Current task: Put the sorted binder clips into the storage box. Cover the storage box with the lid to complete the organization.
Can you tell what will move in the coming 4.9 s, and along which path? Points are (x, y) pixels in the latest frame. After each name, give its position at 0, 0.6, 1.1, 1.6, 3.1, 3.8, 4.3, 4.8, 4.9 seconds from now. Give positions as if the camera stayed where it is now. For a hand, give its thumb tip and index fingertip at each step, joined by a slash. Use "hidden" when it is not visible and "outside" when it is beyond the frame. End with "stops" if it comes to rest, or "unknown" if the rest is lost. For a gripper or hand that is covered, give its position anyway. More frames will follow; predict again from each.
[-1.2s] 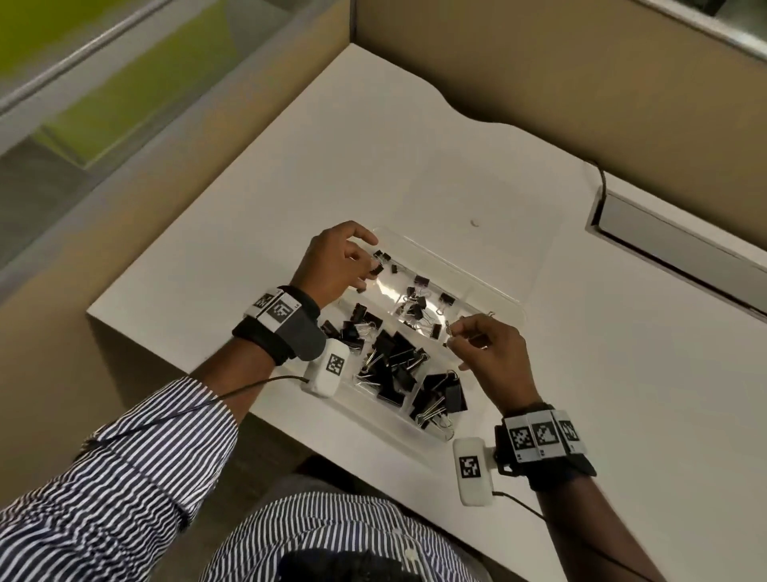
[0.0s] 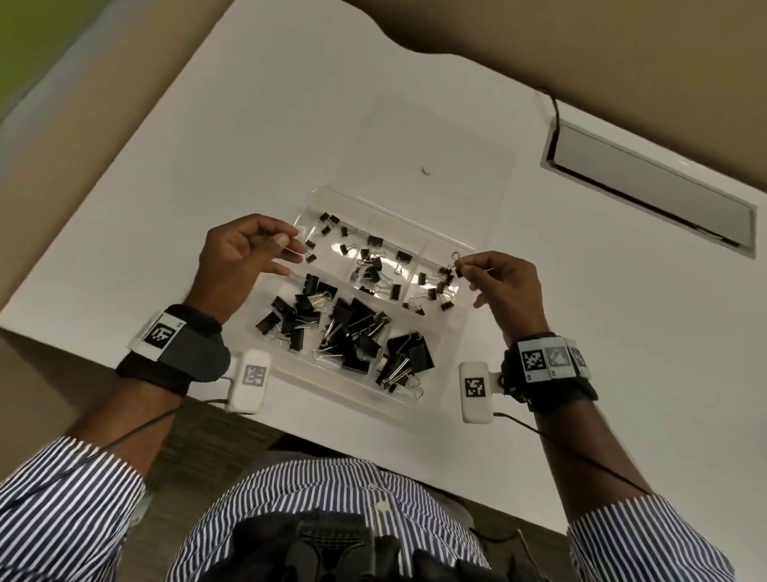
clear plastic lid with red sticker: (425, 174) (425, 174) (425, 174) (425, 174) (477, 59) (380, 266) (372, 290) (370, 297) (370, 297)
left hand: (282, 237)/(292, 233) (324, 227)/(335, 226) (378, 121)/(385, 103) (357, 120)/(357, 119) outside (287, 225)/(291, 206) (281, 250)/(286, 231) (279, 262)/(288, 214) (278, 270)/(292, 213)
right hand: (466, 271)/(458, 267) (485, 267)/(479, 262) (521, 205)/(526, 191) (523, 188)/(522, 185) (590, 113)/(583, 108) (466, 314)/(487, 280) (453, 338)/(477, 303) (449, 349)/(480, 308) (445, 354)/(479, 304)

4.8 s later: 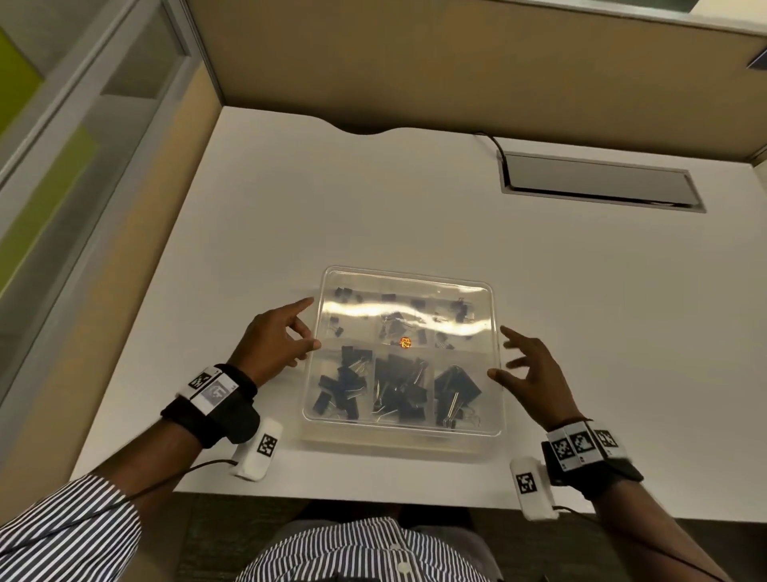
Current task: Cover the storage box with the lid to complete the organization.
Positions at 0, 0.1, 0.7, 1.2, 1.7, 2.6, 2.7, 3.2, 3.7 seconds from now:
left hand: (319, 342)/(314, 298) (320, 349)/(318, 297) (310, 380)/(315, 300) (312, 382)/(318, 304) (312, 383)/(314, 299) (339, 332)/(326, 283) (335, 328)/(326, 283) (326, 323)/(324, 286) (321, 325)/(313, 287)
right hand: (489, 371)/(502, 327) (487, 377)/(501, 324) (490, 421)/(489, 336) (488, 422)/(490, 337) (486, 420)/(487, 334) (483, 409)/(478, 325) (483, 409)/(477, 327) (483, 409)/(475, 327) (479, 397)/(475, 325)

